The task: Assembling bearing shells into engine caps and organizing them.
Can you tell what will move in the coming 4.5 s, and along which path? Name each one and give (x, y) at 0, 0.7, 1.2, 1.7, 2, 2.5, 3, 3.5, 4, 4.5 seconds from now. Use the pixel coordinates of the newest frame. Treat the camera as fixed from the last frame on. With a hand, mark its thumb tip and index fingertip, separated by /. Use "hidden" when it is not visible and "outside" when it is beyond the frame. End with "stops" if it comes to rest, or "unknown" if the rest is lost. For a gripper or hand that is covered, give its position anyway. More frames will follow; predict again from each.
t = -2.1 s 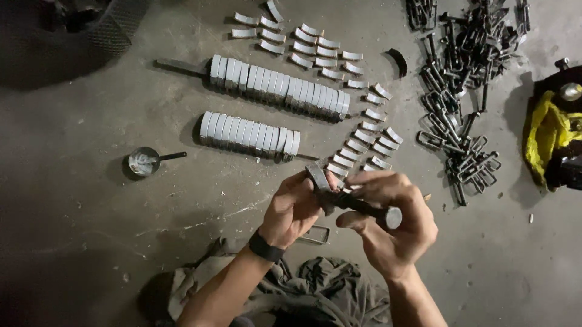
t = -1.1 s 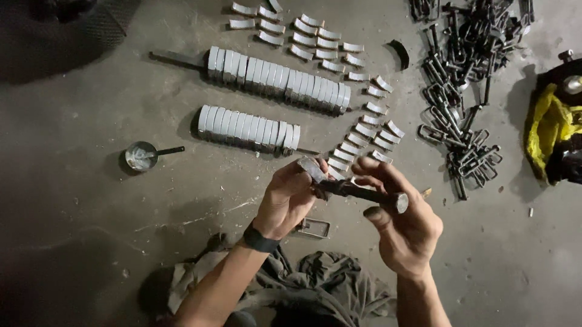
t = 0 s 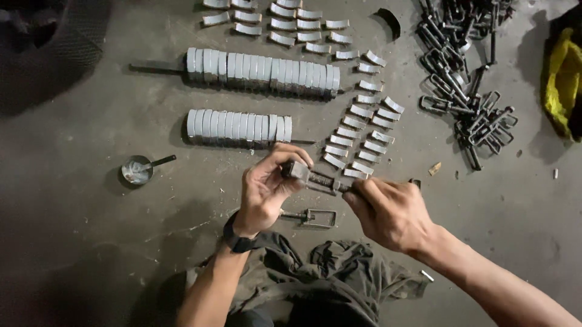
screw clamp holding a curved shoe assembly: (320, 181) (319, 183) (336, 175) (326, 180) (318, 181) (246, 182) (268, 219) (282, 230) (283, 229) (300, 223)
U-frame screw clamp with pale bolt head: (310, 217) (310, 217) (310, 217) (310, 217) (310, 217) (302, 219) (460, 257) (355, 229) (511, 280) (377, 221)
left hand: (302, 181)/(303, 168) (300, 185)/(306, 146) (316, 180)/(333, 138) (309, 188)/(320, 147) (306, 184)/(304, 143) (243, 164)/(263, 158) (271, 207)/(306, 206) (286, 207)/(310, 204) (298, 204)/(318, 208) (304, 200)/(316, 197)
right hand: (349, 194)/(361, 192) (339, 194)/(342, 198) (352, 197)/(351, 217) (341, 202)/(336, 221) (328, 204)/(322, 222) (311, 220)/(313, 199) (418, 232)/(415, 222) (381, 235)/(373, 208) (437, 237)/(443, 220) (360, 230)/(350, 230)

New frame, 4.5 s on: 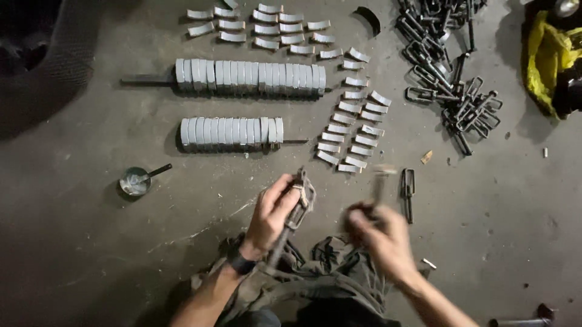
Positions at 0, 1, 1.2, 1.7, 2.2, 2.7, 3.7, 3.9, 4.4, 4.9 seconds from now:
screw clamp holding a curved shoe assembly: (295, 214) (273, 197) (267, 202) (279, 201) (304, 187) (318, 198) (300, 219) (297, 231) (313, 221) (314, 195)
U-frame screw clamp with pale bolt head: (373, 207) (356, 211) (367, 224) (322, 207) (324, 211) stops
dark U-frame screw clamp: (407, 193) (407, 193) (407, 193) (407, 193) (407, 193) (407, 193) (337, 260) (321, 267) (340, 254) (342, 214)
left hand: (297, 191)/(308, 188) (284, 208)/(299, 199) (271, 213)/(296, 215) (275, 206)/(262, 191) (275, 168)/(242, 140) (308, 189)/(310, 163) (294, 236)/(301, 206) (292, 252)/(303, 220) (319, 238)/(323, 211) (318, 201)/(314, 179)
right hand: (354, 216)/(346, 217) (346, 219)/(347, 199) (358, 217)/(363, 190) (327, 215)/(331, 202) (319, 206)/(322, 213) (336, 207)/(328, 226) (346, 276)/(308, 250) (325, 293)/(306, 283) (333, 280)/(323, 258) (337, 225)/(329, 216)

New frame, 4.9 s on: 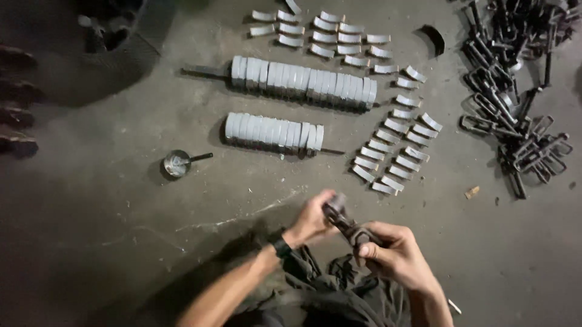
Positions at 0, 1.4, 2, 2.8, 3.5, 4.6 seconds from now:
screw clamp holding a curved shoe assembly: (339, 216) (321, 196) (285, 182) (290, 212) (296, 215) hidden
dark U-frame screw clamp: (366, 242) (341, 227) (407, 215) (375, 227) (406, 210) (417, 234)
left hand: (342, 223)/(341, 199) (321, 213)/(330, 207) (278, 193)/(276, 177) (271, 218)/(276, 207) (276, 221)/(284, 208) (190, 86)/(193, 82)
right hand: (360, 253)/(352, 241) (337, 231)/(321, 236) (397, 223)/(410, 209) (384, 236)/(390, 207) (390, 221)/(394, 200) (339, 184)/(339, 167)

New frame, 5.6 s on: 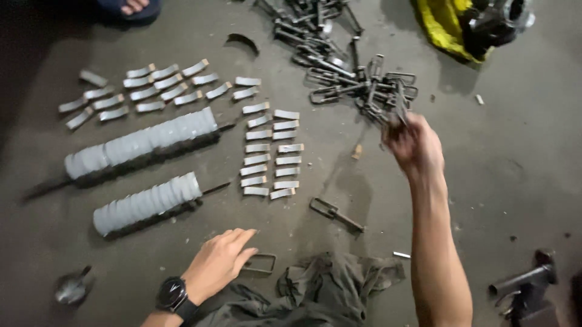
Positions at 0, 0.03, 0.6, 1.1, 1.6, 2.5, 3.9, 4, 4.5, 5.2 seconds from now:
U-frame screw clamp with long hex bolt: (400, 114) (397, 122) (226, 222) (135, 254) (65, 252) (91, 235) (155, 257) (156, 263) (159, 259) (143, 258)
curved metal shoe with gray coating: (195, 185) (195, 185) (195, 185) (195, 190) (198, 199) (157, 246) (157, 260) (157, 263) (162, 261) (140, 262)
small curved gray-coated lining shell: (256, 192) (256, 192) (256, 192) (256, 192) (256, 192) (256, 192) (256, 192) (247, 193) (257, 194) (198, 257)
left hand: (253, 252)/(252, 232) (252, 252)/(251, 232) (227, 251)/(240, 245) (135, 283)/(134, 274) (78, 291)/(73, 273) (109, 278)/(106, 239) (136, 276)/(147, 246) (137, 279)/(149, 248) (138, 275)/(150, 247) (116, 285)/(128, 255)
right hand: (406, 116)/(395, 116) (407, 126)/(392, 126) (218, 214)/(209, 207) (199, 211)/(203, 198) (209, 220)/(211, 218) (172, 265)/(173, 258) (239, 207)/(236, 188) (237, 210)/(233, 195) (249, 205)/(244, 192) (178, 298)/(186, 298)

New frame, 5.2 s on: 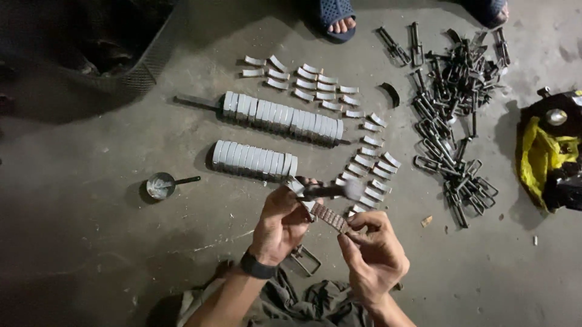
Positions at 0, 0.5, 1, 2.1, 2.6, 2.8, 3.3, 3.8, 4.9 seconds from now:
U-frame screw clamp with long hex bolt: (318, 192) (340, 223) (350, 231) (300, 184) (289, 196) (303, 172) (324, 175) (334, 190) (343, 204)
curved metal shoe with gray coating: (301, 194) (312, 213) (318, 217) hidden hidden hidden (314, 196) hidden hidden
small curved gray-coated lining shell: (330, 218) (309, 206) (318, 212) (320, 187) (320, 191) (321, 193) (322, 200) hidden hidden
dark curved metal strip: (392, 94) (392, 94) (392, 94) (392, 94) (396, 84) (381, 142) (331, 198) (322, 201) (316, 191)
left hand: (293, 198)/(303, 184) (306, 216)/(320, 198) (315, 221)/(325, 201) (287, 185)/(295, 178) (274, 194)/(283, 193) (289, 178)/(296, 167) (299, 188)/(307, 179) (305, 196)/(316, 192) (308, 196)/(323, 189)
right hand: (345, 233)/(353, 235) (325, 237)/(339, 221) (328, 233)/(337, 224) (429, 147)/(430, 144) (398, 97)/(398, 99) (380, 140)/(382, 142) (332, 223)/(344, 213) (327, 222)/(340, 207) (345, 210)/(344, 184)

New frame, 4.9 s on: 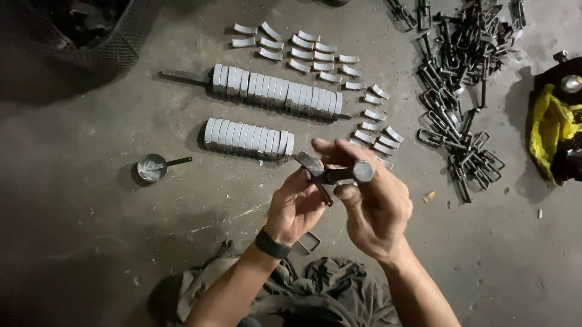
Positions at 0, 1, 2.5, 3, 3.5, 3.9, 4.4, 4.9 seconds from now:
U-frame screw clamp with long hex bolt: (336, 176) (346, 189) (330, 196) (337, 197) (337, 200) (281, 195) (299, 217) (314, 201)
curved metal shoe with gray coating: hidden hidden (313, 183) (325, 183) (320, 185) (291, 177) (309, 185) (308, 181)
small curved gray-coated lining shell: hidden hidden hidden hidden (317, 195) (287, 180) (306, 192) hidden
dark curved metal strip: (310, 164) (306, 170) (322, 177) (336, 179) hidden hidden hidden hidden
left hand: (301, 170)/(318, 162) (306, 182)/(315, 164) (312, 200)/(317, 167) (318, 198)/(330, 162) (318, 200)/(317, 169) (278, 175)/(290, 175) (300, 192)/(309, 184) (299, 196)/(303, 161)
right hand: (337, 182)/(335, 154) (349, 205)/(360, 179) (347, 210)/(358, 215) (351, 212)/(354, 227) (349, 218)/(343, 236) (314, 221)/(311, 224) (314, 241)/(296, 238) (320, 217)/(328, 229)

